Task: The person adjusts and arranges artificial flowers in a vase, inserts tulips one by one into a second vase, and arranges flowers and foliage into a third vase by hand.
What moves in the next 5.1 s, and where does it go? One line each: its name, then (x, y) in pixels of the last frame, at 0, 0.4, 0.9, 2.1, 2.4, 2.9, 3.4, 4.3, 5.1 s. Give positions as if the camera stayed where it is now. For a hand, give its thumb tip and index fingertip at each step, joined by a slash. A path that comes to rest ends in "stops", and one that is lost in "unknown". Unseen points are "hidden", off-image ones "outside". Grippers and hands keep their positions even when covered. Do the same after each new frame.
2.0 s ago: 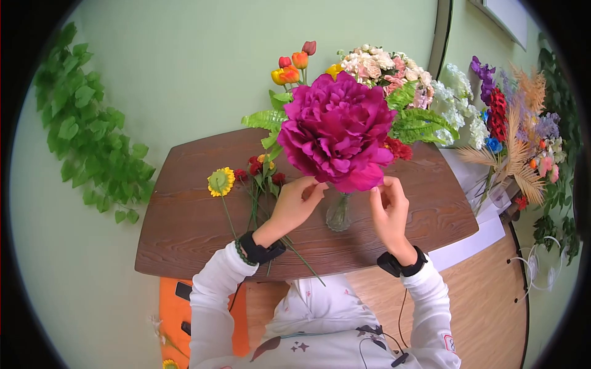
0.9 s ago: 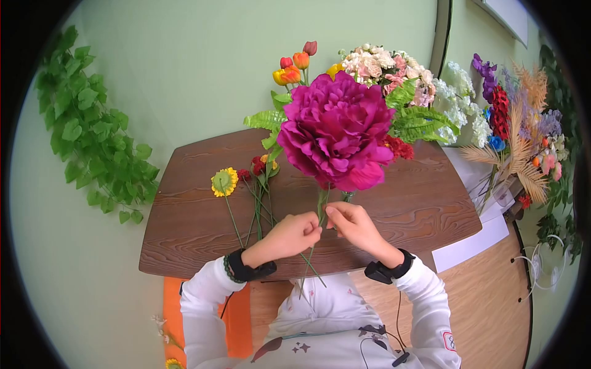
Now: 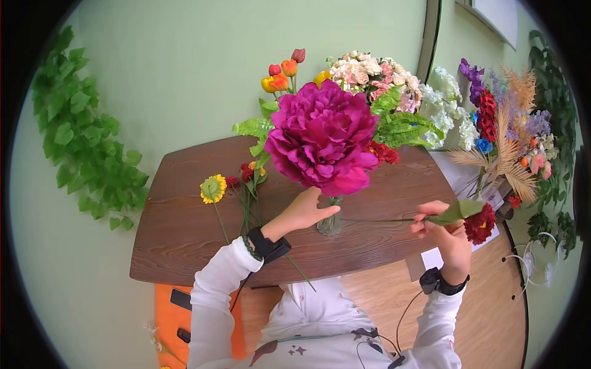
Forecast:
magenta peony bouquet with ferns: (321, 138) (327, 142) (333, 144) (336, 135) (336, 134) (336, 139) stops
red flower with leafy stem: (448, 218) (446, 177) (452, 194) (357, 199) (338, 194) (333, 194) (328, 193) (329, 186) (329, 186)
red flower with leafy stem: (247, 174) (247, 174) (247, 174) (247, 174) (247, 174) hidden hidden (250, 190) (299, 231)
left hand: (336, 207)/(331, 188) (340, 205)/(333, 193) (332, 203)/(327, 188) (332, 190)/(329, 171) (329, 185)/(326, 167) (325, 194)/(327, 175) (324, 201)/(328, 183) (263, 198)/(258, 203) (300, 264)/(302, 261)
right hand: (429, 222)/(421, 205) (440, 194)/(437, 187) (432, 200)/(429, 188) (343, 200)/(339, 187) (335, 198)/(334, 188) (330, 196)/(335, 191) (328, 193)/(336, 192) (318, 220)/(325, 224) (305, 251)/(309, 250)

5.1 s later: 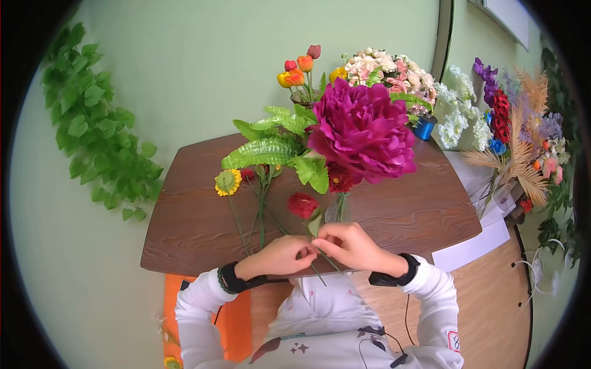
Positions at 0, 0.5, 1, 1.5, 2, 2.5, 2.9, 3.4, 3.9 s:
magenta peony bouquet with ferns: (351, 135) (349, 135) (342, 133) (338, 130) (335, 128) (344, 135) stops
red flower with leafy stem: (343, 179) (340, 179) (335, 176) (332, 171) (330, 170) (337, 179) hidden hidden hidden
red flower with leafy stem: (312, 223) (481, 187) (443, 137) (418, 125) (393, 152) hidden hidden hidden hidden
left hand: (312, 258)/(314, 254) (352, 194)/(345, 174) (349, 185)/(343, 167) (347, 183)/(342, 166) (347, 184)/(343, 168) (327, 199)/(327, 182) (268, 195)/(263, 190) (265, 197)/(257, 192) (263, 171)/(258, 179)
right hand: (317, 244)/(321, 243) (464, 196)/(458, 192) (426, 146)/(423, 144) (387, 137)/(392, 144) (362, 172)/(366, 176) (364, 183)/(371, 176) (363, 203)/(365, 209) (352, 212)/(354, 217) (349, 213)/(352, 217)

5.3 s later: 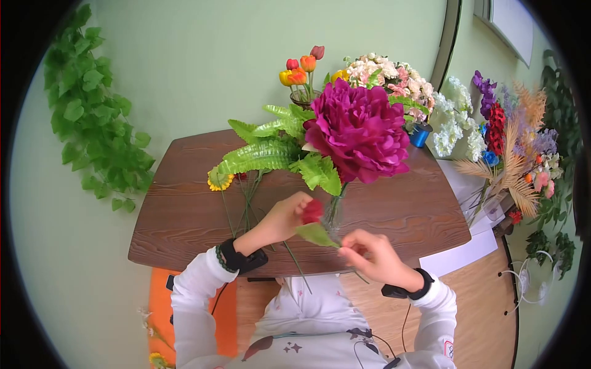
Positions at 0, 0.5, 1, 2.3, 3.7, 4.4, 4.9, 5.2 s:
red flower with leafy stem: (321, 232) (465, 190) (431, 171) (351, 196) (360, 179) (342, 183) (361, 179) (362, 177)
left hand: (314, 223)/(314, 208) (348, 185)/(340, 176) (344, 185)/(342, 176) (330, 188)/(329, 180) (330, 198)/(339, 180) (334, 190)/(340, 178) stops
right hand: (344, 251)/(345, 246) (453, 197)/(452, 192) (411, 178)/(415, 175) (341, 198)/(342, 189) (337, 192)/(344, 187) (340, 209)/(343, 166) (381, 214)/(378, 197) (357, 194)/(360, 174)

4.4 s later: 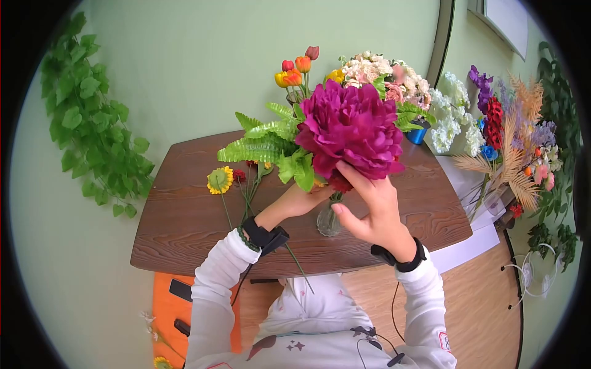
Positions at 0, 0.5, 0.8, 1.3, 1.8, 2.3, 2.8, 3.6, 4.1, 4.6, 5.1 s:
magenta peony bouquet with ferns: (344, 133) (345, 137) (345, 135) (338, 128) (326, 128) (337, 131) (324, 131) (341, 123) (354, 141) (365, 138) (372, 156)
red flower with leafy stem: (341, 183) (360, 178) (360, 176) (361, 173) (362, 170) (370, 173) (357, 175) hidden hidden hidden hidden
left hand: (333, 189)/(338, 177) (334, 189)/(336, 178) (336, 187)/(339, 177) (332, 193)/(332, 181) (335, 191)/(333, 176) (334, 183)/(335, 173) (334, 189)/(334, 185) (334, 192)/(333, 180) (339, 199)/(345, 189) (344, 197)/(349, 188) (337, 199)/(339, 194)
right hand: (339, 209)/(339, 165) (379, 213)/(376, 195) (354, 193)/(357, 173) (336, 187)/(340, 160) (373, 166)/(361, 145) (363, 170)/(367, 153) (342, 191)/(336, 159) (353, 163)/(359, 152) (354, 172)/(360, 146) (355, 170)/(363, 144) (442, 117)/(400, 104)

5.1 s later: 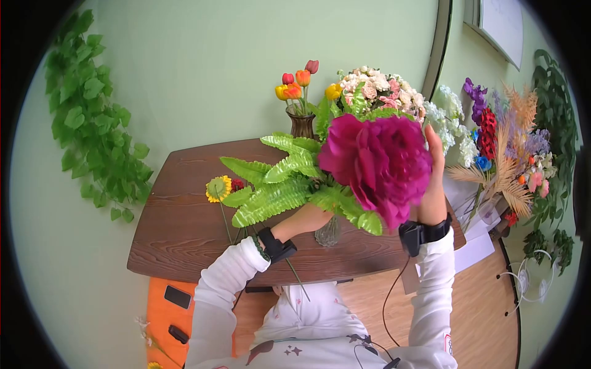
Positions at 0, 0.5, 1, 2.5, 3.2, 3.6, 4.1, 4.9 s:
magenta peony bouquet with ferns: (368, 168) (359, 157) (341, 152) (348, 149) (344, 147) (344, 147) (344, 147) (345, 137)
red flower with bare stem: (237, 185) (237, 185) (237, 185) (238, 200) (241, 190) (275, 215) (374, 221) (442, 152)
left hand: (333, 210)/(335, 205) (335, 210)/(340, 202) (341, 210)/(343, 201) (245, 206)/(238, 211) (253, 197)/(254, 203) (289, 238)/(292, 238) (329, 255)/(324, 248) (339, 195)/(332, 185)
right hand: (434, 130)/(395, 118) (386, 143)/(369, 134) (362, 145)/(358, 122) (326, 211)/(328, 199) (349, 217)/(350, 213) (288, 233)/(286, 226) (357, 241)/(360, 237) (418, 161)/(419, 157)

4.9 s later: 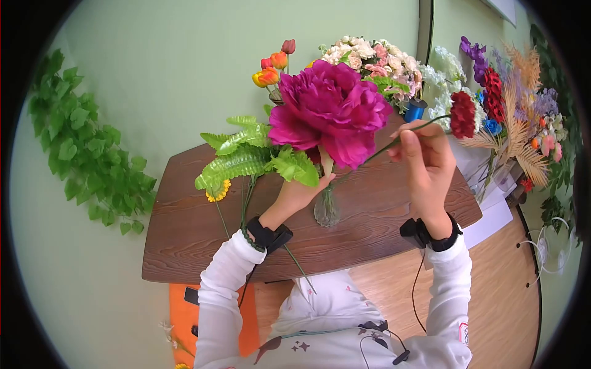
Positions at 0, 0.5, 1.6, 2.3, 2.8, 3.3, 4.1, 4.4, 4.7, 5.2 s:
magenta peony bouquet with ferns: (325, 116) (321, 116) (318, 115) (317, 119) (314, 123) (321, 129) (333, 128) stops
red flower with bare stem: (425, 125) (395, 112) (416, 126) (393, 137) (384, 134) hidden hidden hidden hidden hidden
red flower with bare stem: hidden hidden hidden hidden hidden hidden (242, 200) (240, 195) (227, 174) (187, 185)
left hand: (332, 179)/(324, 169) (331, 175)/(320, 177) (330, 176)/(323, 167) (329, 178)/(324, 171) (325, 183)/(321, 171) (333, 187)/(328, 170) (247, 196)/(238, 192) (245, 189)/(241, 194) (239, 173)/(242, 178) (229, 192)/(238, 186)
right hand: (408, 135)/(410, 130) (374, 132)/(371, 132) (367, 150)/(364, 153) (342, 171)/(345, 176) (338, 175)/(342, 176) (342, 170)/(345, 161) (349, 191)/(349, 192) (351, 196)/(349, 197) (341, 203)/(339, 203) (337, 183)/(344, 160)

